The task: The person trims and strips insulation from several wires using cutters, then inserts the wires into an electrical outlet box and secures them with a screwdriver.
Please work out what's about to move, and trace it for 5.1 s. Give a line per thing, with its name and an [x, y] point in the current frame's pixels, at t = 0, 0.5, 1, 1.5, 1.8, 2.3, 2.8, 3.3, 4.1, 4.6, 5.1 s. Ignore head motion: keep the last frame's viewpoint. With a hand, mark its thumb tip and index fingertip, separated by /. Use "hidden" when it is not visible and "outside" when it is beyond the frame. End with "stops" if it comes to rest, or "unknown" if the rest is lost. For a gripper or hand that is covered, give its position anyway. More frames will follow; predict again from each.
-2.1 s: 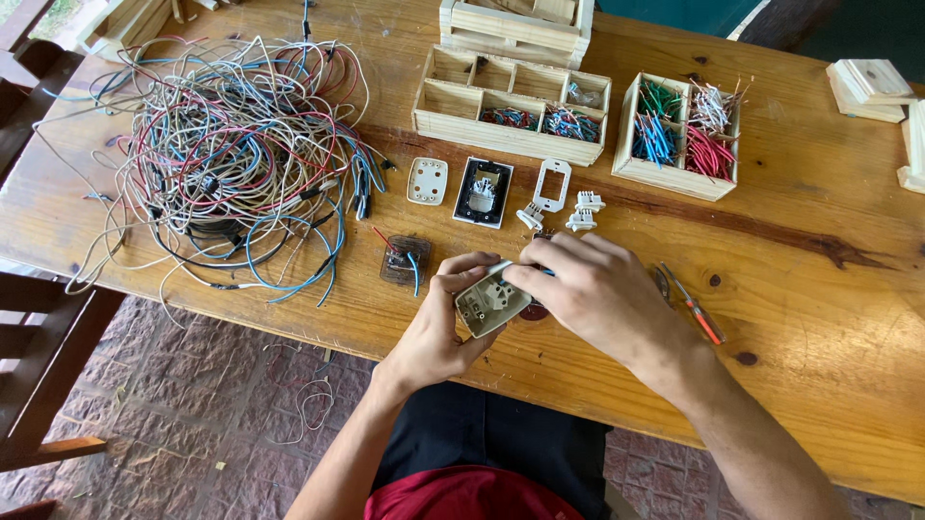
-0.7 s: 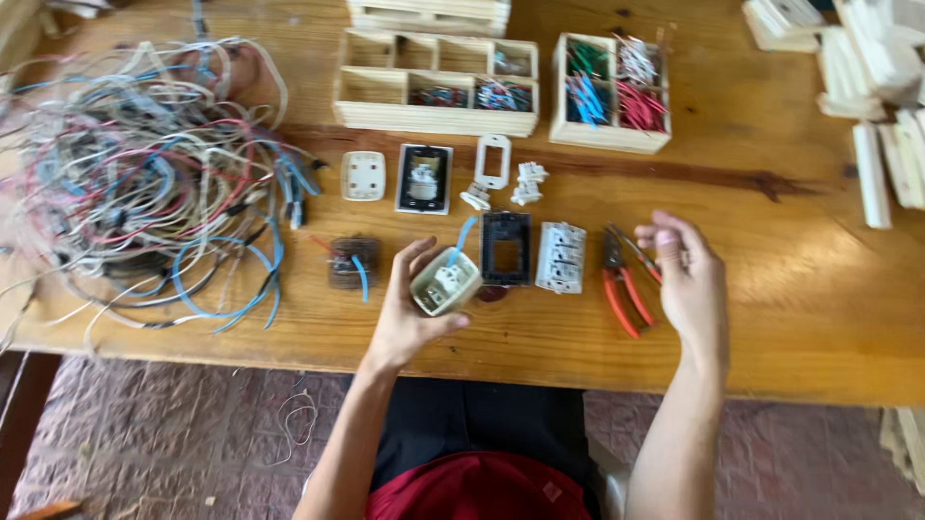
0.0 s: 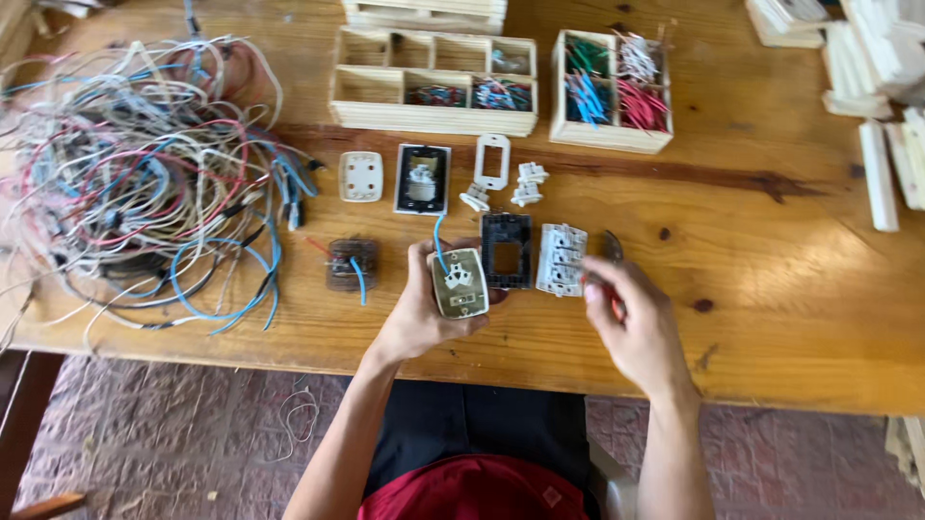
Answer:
beige outlet box: [458, 283] [432, 271] [429, 271] [430, 275] [438, 261] stops
short blue wire: [438, 240] [420, 234] [439, 256] [437, 257] [428, 242] [424, 242] [419, 245] [417, 249] [414, 251] [413, 252] [407, 245]
red-handled screwdriver: [613, 295] [487, 278] [483, 276] [460, 279] [457, 255] [438, 256] [449, 255] [442, 260] [442, 261] [446, 263] [449, 264]
left hand: [490, 330]/[450, 257] [454, 302]/[423, 228] [455, 311]/[416, 222] [458, 312]/[419, 234] [461, 295]/[428, 227] [462, 278]/[421, 221] [463, 280]/[422, 224] [461, 280]/[420, 227] [463, 284]/[420, 236] stops
right hand: [587, 288]/[579, 263] [514, 292]/[497, 266] [517, 282]/[494, 259] [473, 284]/[487, 267] [469, 268]/[472, 250] [452, 254]/[453, 243] [456, 263]/[447, 242] [449, 268]/[435, 235] [460, 265]/[433, 234] [453, 272]/[437, 234] [463, 276]/[456, 256]

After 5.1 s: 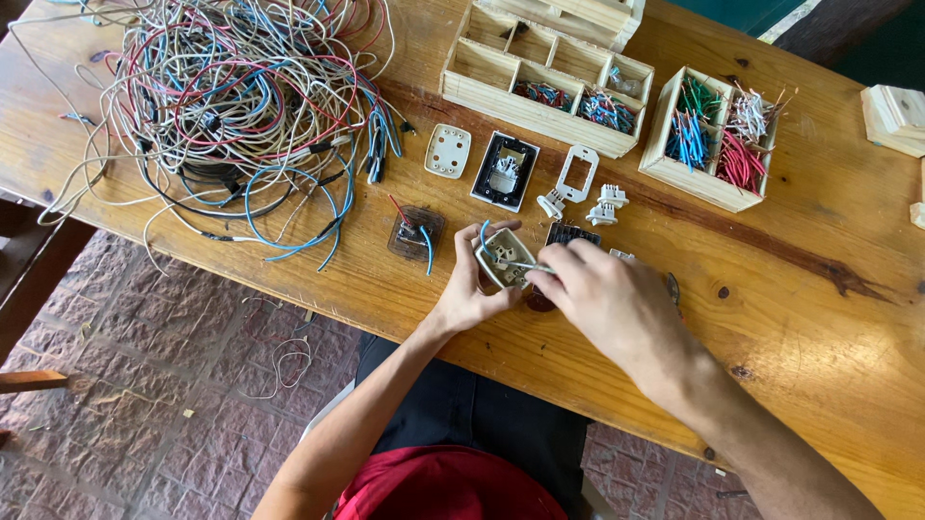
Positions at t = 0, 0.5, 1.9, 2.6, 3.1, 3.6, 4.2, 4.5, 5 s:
beige outlet box: [504, 259] [512, 278] [510, 291] [511, 282] [495, 275] [502, 283] [499, 268] [489, 242] [508, 271]
short blue wire: [484, 235] [537, 226] [550, 246] [569, 248] [534, 228] [549, 238] [571, 246] [520, 187] [546, 222]
red-handled screwdriver: [538, 267] [573, 275] [589, 305] [578, 294] [563, 295] [554, 292] [586, 299] [570, 265] [553, 277]
left hand: [523, 293]/[495, 235] [508, 305]/[525, 243] [521, 250]/[511, 262] [540, 253]/[526, 264] [499, 235]/[497, 243] [512, 243]/[506, 251] [537, 257]/[531, 257] [482, 200]/[481, 209] [510, 228]/[510, 238]
right hand: [543, 282]/[542, 262] [597, 294]/[585, 271] [601, 320]/[574, 290] [589, 301]/[586, 299] [586, 330]/[566, 289] [587, 326]/[564, 288] [583, 278]/[557, 296] [592, 307]/[574, 259] [637, 300]/[562, 273]

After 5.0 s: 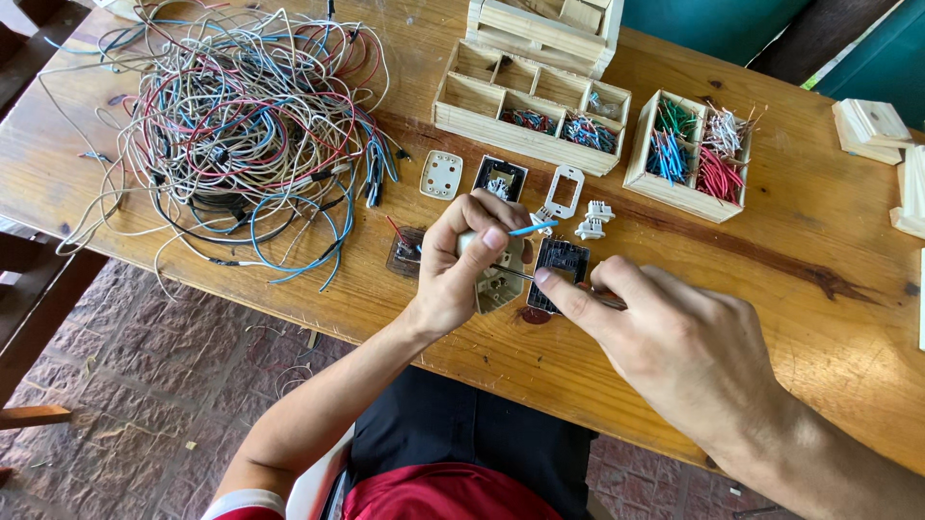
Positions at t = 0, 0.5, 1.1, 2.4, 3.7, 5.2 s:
beige outlet box: [497, 274] [487, 264] [485, 263] [478, 249] [483, 304] [499, 271]
short blue wire: [530, 228] [551, 244] [514, 219] [496, 196] [472, 267] [495, 228]
red-handled screwdriver: [541, 280] [551, 293] [526, 285] [569, 335] [651, 256] [640, 254]
left hand: [498, 234]/[498, 244] [525, 254]/[514, 257] [480, 227]/[477, 235] [463, 202]/[472, 208] [479, 287]/[479, 256] [500, 302]/[486, 241]
right hand: [620, 299]/[548, 275] [555, 304]/[545, 309] [568, 315]/[531, 280] [583, 329]/[537, 308] [647, 266]/[654, 252] [511, 320]/[520, 306]

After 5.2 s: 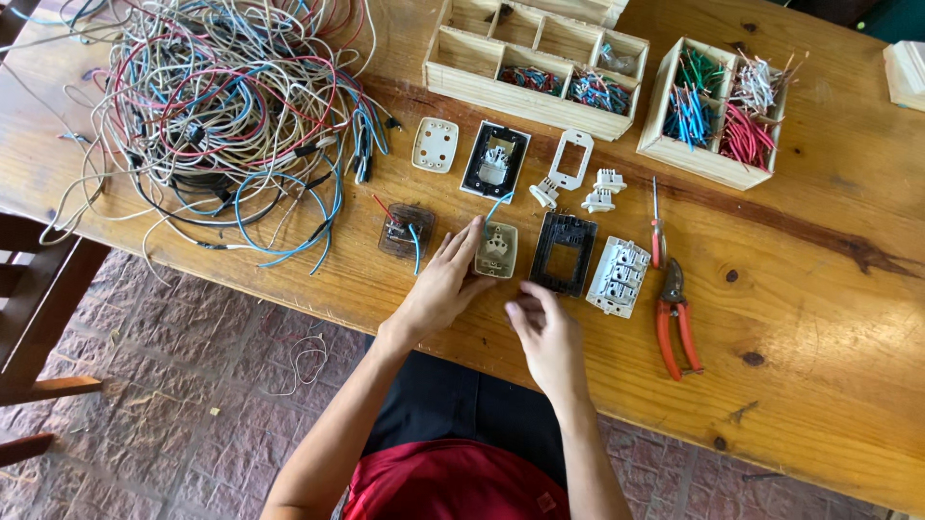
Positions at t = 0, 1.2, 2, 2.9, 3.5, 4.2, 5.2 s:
orange-handled cutters: [673, 315] [574, 293] [585, 315] [385, 292] [489, 286] [582, 323] [519, 321]
short red wire: hidden hidden hidden [310, 216] [272, 192] hidden [504, 277]
left hand: [499, 283]/[483, 218] [297, 203]/[300, 204] [202, 173]/[199, 163] [317, 234]/[320, 229] [279, 217]/[288, 217] [244, 174]/[248, 174] [494, 287]/[482, 295]
right hand: [510, 303]/[521, 286] [606, 339]/[583, 290] [622, 351]/[576, 311] [388, 332]/[413, 266] [484, 313]/[494, 275] [592, 356]/[575, 314] [507, 358]/[542, 310]

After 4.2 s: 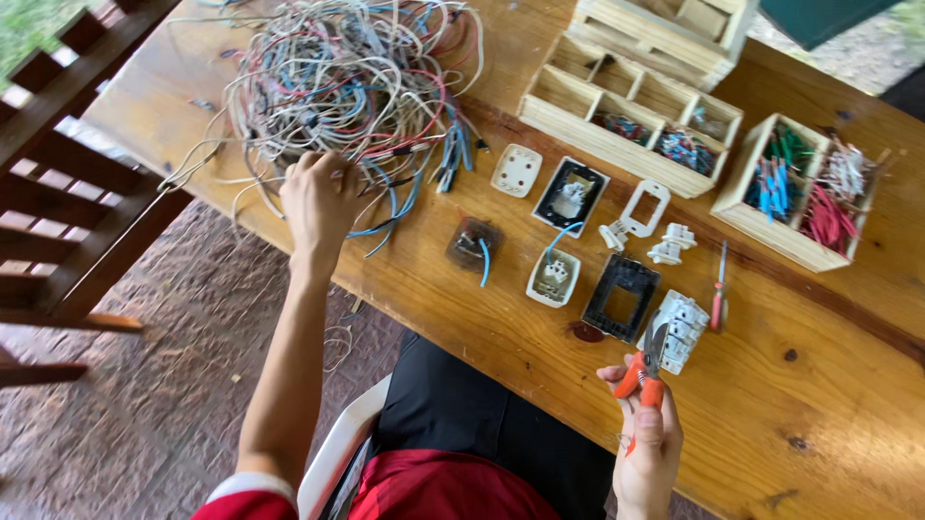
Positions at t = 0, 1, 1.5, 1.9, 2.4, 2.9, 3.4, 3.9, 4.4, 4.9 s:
orange-handled cutters: [645, 373] [586, 356] [591, 373] [585, 372] [588, 387] [590, 378] [581, 379] [582, 378] [590, 379] [600, 371]
short red wire: hidden [579, 311] [576, 328] [571, 326] [539, 355] [540, 347] [530, 328] [527, 329] [539, 320] [547, 316]
left hand: [348, 169]/[351, 169] [567, 319]/[555, 324] [568, 340]/[568, 342] [560, 334]/[570, 331] [562, 352]/[553, 364] [573, 350]/[571, 335] [553, 336]/[531, 347] [561, 336]/[560, 334] [568, 334]/[549, 347] [573, 323]/[564, 334]
right hand: [648, 408]/[632, 363] [568, 390]/[608, 351] [584, 411]/[604, 351] [576, 406]/[598, 352] [583, 420]/[597, 370] [586, 412]/[595, 369] [573, 409]/[598, 361] [575, 408]/[598, 362] [578, 408]/[605, 365] [587, 399]/[613, 358]

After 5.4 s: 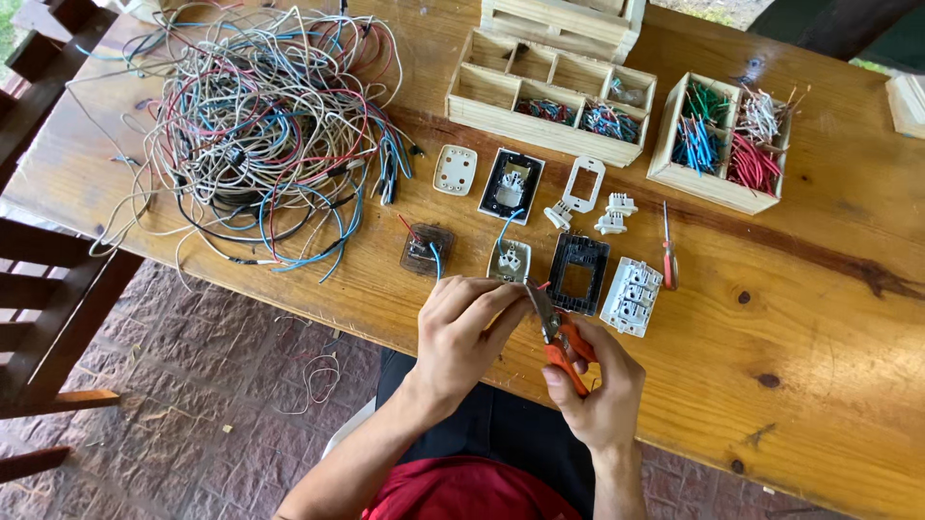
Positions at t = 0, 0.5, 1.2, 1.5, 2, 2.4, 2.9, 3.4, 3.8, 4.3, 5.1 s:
orange-handled cutters: [555, 335] [553, 350] [548, 346] [531, 334] [539, 366] [558, 353] [566, 376] [689, 301] [673, 313] [697, 348] hidden
short red wire: [535, 287] [504, 323] [519, 308] [513, 316] [503, 329] [505, 308] [521, 312] [513, 314] [483, 303] [510, 298] hidden
left hand: [531, 298]/[520, 291] [518, 310]/[517, 324] [515, 318]/[523, 333] [511, 315]/[507, 323] [526, 346]/[473, 350] [524, 305]/[551, 315] [527, 332]/[504, 319] [559, 334]/[562, 339] [531, 316]/[531, 321] [560, 314]/[564, 315] unknown
right hand: [547, 365]/[562, 328] [547, 376]/[566, 333] [557, 374]/[538, 329] [529, 371]/[552, 322] [549, 393]/[523, 344] [579, 383]/[538, 360] [603, 408]/[541, 382] [679, 355]/[638, 285] [646, 339]/[693, 319] [604, 340]/[629, 315] [583, 92]/[584, 92]

